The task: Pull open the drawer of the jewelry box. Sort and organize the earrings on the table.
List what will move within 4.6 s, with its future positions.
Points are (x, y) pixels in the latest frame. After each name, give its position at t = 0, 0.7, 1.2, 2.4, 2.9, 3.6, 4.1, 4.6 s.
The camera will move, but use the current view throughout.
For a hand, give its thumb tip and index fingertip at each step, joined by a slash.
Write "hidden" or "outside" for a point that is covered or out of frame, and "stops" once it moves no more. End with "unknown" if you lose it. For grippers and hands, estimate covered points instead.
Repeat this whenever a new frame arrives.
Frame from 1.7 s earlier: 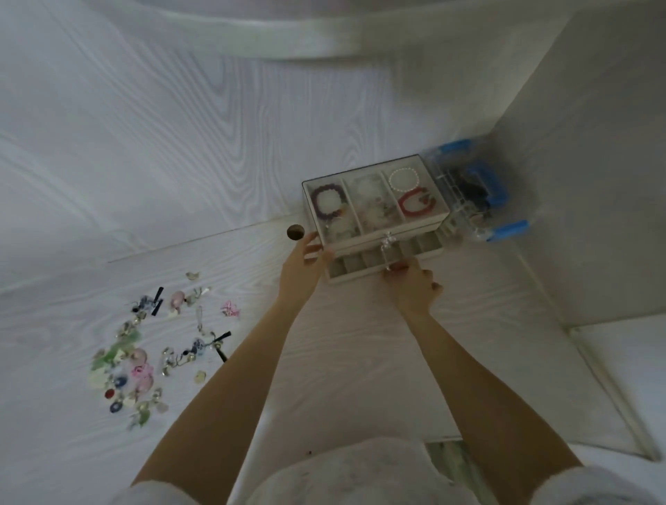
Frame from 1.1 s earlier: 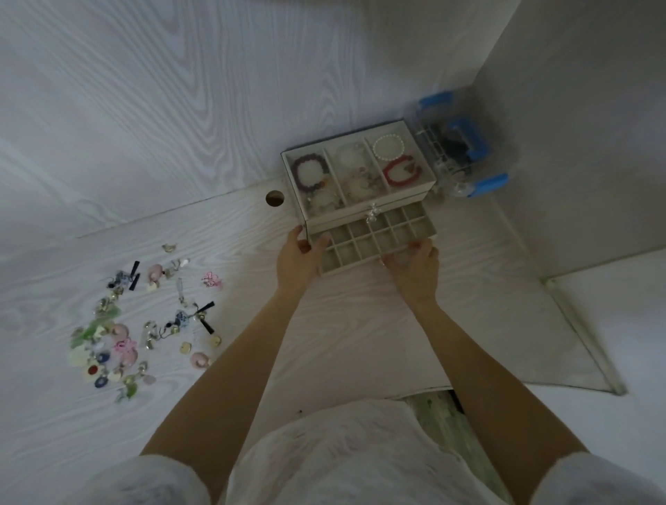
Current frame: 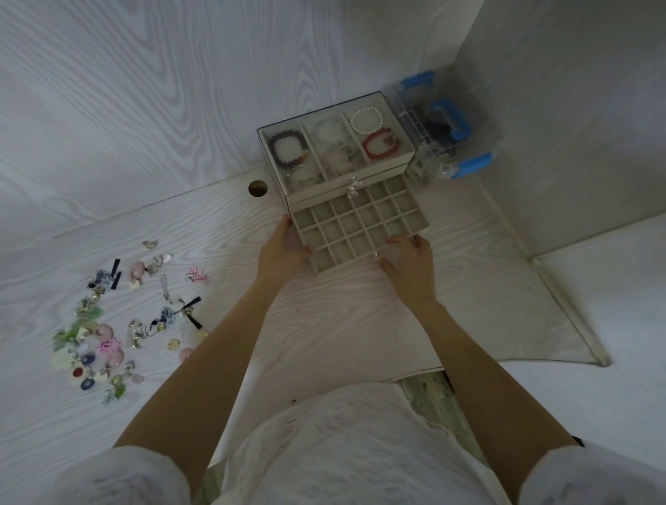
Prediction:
pink ring earring with cream stud: (186, 354) (186, 354) (186, 354) (163, 387) (237, 365) (271, 305) stops
pink ring earring with cream stud: (137, 270) (137, 270) (137, 270) (122, 304) (275, 306) (284, 300) (285, 297) (286, 294)
left hand: (312, 245)/(293, 211) (313, 246)/(293, 211) (219, 372)/(221, 356) (162, 390)/(155, 389) (238, 370)/(231, 373) (278, 317)/(264, 296) (218, 323)/(218, 302) (111, 367)/(98, 356)
right hand: (379, 259)/(388, 240) (379, 265)/(390, 241) (323, 340)/(314, 335) (118, 309)/(109, 314) (270, 309)/(265, 303) (284, 309)/(275, 290) (259, 289)/(249, 284) (131, 276)/(121, 269)

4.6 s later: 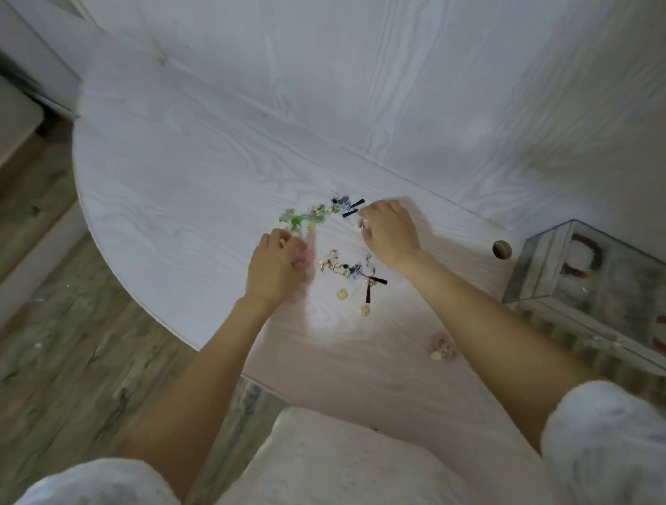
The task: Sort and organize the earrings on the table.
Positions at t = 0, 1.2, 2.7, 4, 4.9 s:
pink round earring with cream heart: (364, 224) (442, 302) (452, 302) stops
pink round earring with cream heart: (302, 257) (431, 304) hidden (448, 308) (448, 308)
bright pink flower earring: (399, 264) (399, 264) (399, 261) (414, 338) (411, 349)
bright pink flower earring: (307, 250) (307, 250) (308, 251) (397, 334) (405, 349)
left hand: (298, 266)/(297, 250) (432, 310)/(429, 295) (303, 262)/(310, 238) (402, 339)/(402, 328) (391, 354)/(403, 331)
right hand: (367, 224)/(363, 211) (443, 306)/(445, 307) (397, 268)/(397, 247) (417, 341)/(410, 331) (406, 357)/(408, 333)

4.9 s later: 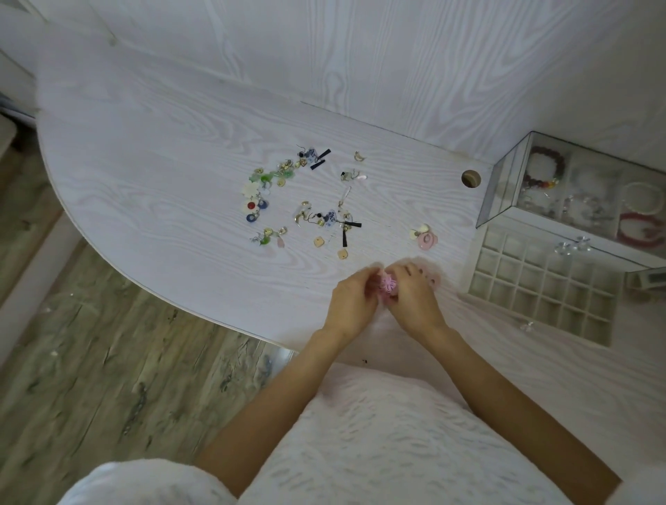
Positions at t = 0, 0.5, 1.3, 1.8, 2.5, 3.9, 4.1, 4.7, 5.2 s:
gold square earring: (318, 242) (317, 241) (333, 261) (372, 243) (388, 249) stops
gold square earring: (342, 253) (341, 252) (400, 246) (406, 246) (396, 253) stops
black ribbon bow earring: (340, 223) (340, 223) (340, 223) (340, 223) (340, 223) (330, 222) (308, 214) (292, 221) (336, 274)
black ribbon bow earring: (315, 158) (315, 158) (315, 158) (315, 158) (315, 158) (315, 158) (312, 158) (328, 173) (400, 270)
left hand: (370, 289)/(380, 267) (314, 241)/(312, 227) (331, 258)/(326, 255) (375, 246)/(375, 242) (382, 245)/(385, 240) (315, 215)/(314, 215) (307, 213)/(306, 208) (300, 218)/(297, 217) (342, 274)/(345, 274)
right hand: (386, 291)/(386, 269) (340, 251)/(338, 242) (402, 247)/(401, 240) (407, 248)/(407, 239) (402, 254)/(400, 249) (334, 173)/(329, 165) (311, 159)/(306, 140) (323, 174)/(327, 171) (392, 264)/(401, 265)

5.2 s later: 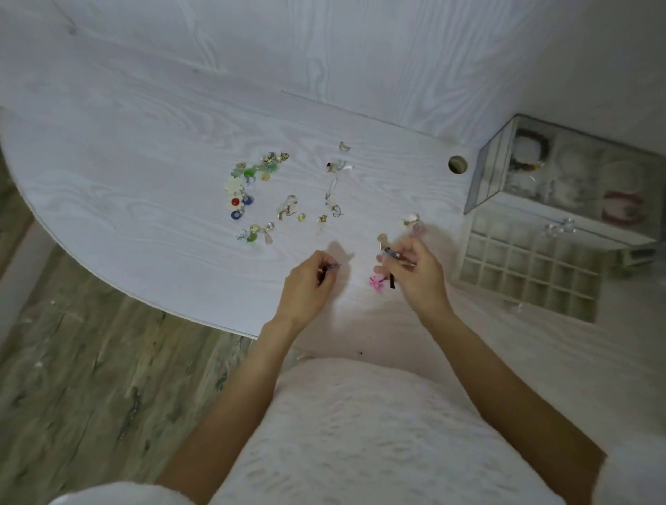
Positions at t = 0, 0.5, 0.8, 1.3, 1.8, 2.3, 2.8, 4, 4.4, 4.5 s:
black ribbon bow earring: (328, 269) (408, 309) (422, 309) (416, 306) (408, 307) stops
black ribbon bow earring: (392, 260) (448, 315) (454, 317) (424, 310) (416, 307) stops
silver dangling hook earring: (287, 207) (287, 207) (287, 207) (287, 207) (287, 207) (287, 207) (284, 212) (359, 200) (357, 205) (354, 203)
silver dangling hook earring: (333, 203) (333, 203) (333, 203) (333, 203) (333, 203) (333, 203) (333, 203) (333, 203) (321, 200) (321, 185)
left hand: (334, 268)/(337, 268) (406, 312)/(410, 302) (416, 316)/(430, 296) (409, 308)/(414, 292) (377, 293)/(386, 285) (248, 242)/(245, 223) (246, 242)/(245, 233) (325, 187)/(322, 185) (314, 188)/(310, 188) (325, 182)/(324, 187)
right hand: (384, 255)/(393, 255) (454, 312)/(461, 312) (472, 332)/(477, 314) (427, 320)/(425, 292) (421, 299)/(412, 289) (335, 218)/(326, 203) (288, 197)/(271, 193) (371, 185)/(370, 184) (370, 183)/(365, 181) (367, 177)/(361, 176)

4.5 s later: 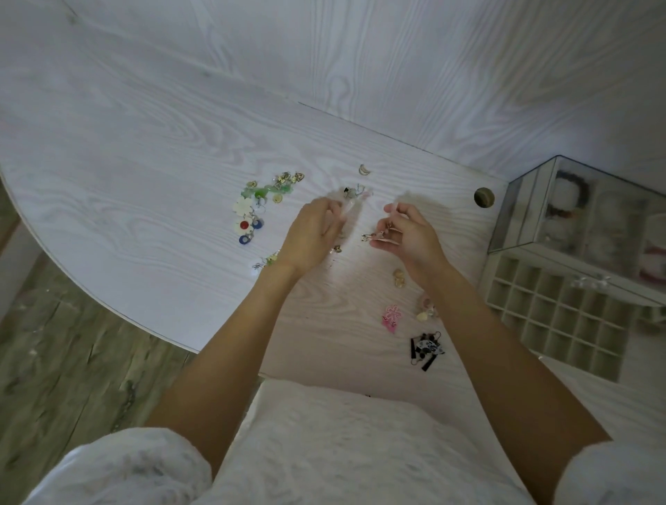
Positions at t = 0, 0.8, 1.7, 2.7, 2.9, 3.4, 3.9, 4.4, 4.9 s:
silver dangling hook earring: (373, 237) (366, 219) (455, 359) (486, 372) (482, 362) (483, 363) (476, 364) (468, 366) (468, 366)
silver dangling hook earring: (339, 219) (353, 218) (410, 323) (477, 366) (475, 360) (466, 361) (459, 363) stops
left hand: (343, 214)/(341, 218) (348, 220)/(350, 207) (403, 318)/(418, 310) (459, 369)/(480, 341) (466, 363)/(482, 335) (470, 356)/(472, 339) (293, 289)/(294, 276) (277, 261)/(272, 252) (257, 271)/(257, 260)
right hand: (389, 212)/(382, 210) (364, 221)/(371, 202) (453, 354)/(458, 351) (491, 383)/(498, 358) (482, 364)/(486, 346) (486, 367)/(485, 349) (398, 283)/(385, 272) (326, 237)/(322, 229) (273, 190)/(278, 196)

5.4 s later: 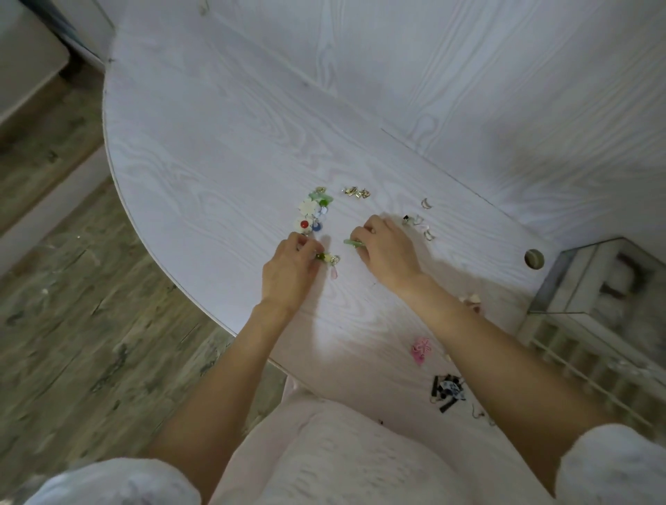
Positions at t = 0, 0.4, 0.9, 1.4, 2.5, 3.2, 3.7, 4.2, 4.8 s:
green leaf earring: (355, 243) (365, 225) (374, 224) (387, 239) (451, 387) (563, 472) (548, 456) (527, 439) hidden
green leaf earring: (318, 195) (318, 195) (325, 197) (340, 191) (410, 355) (538, 439) (540, 448) (528, 440) hidden
green bead and white flower earring: (318, 256) (308, 263) stops
left hand: (318, 258)/(317, 251) (310, 262)/(305, 258) (326, 205)/(321, 191) (335, 193)/(337, 185) (413, 359)/(413, 350) (527, 453)/(541, 431) (517, 447)/(548, 430) (519, 444)/(518, 429) (365, 309)/(371, 298)
right hand: (362, 243)/(356, 235) (368, 227)/(371, 225) (376, 226)/(375, 226) (394, 239)/(388, 235) (448, 390)/(453, 390) (564, 465)/(567, 460) (553, 480)/(571, 445) (533, 459)/(533, 447) (453, 331)/(441, 311)

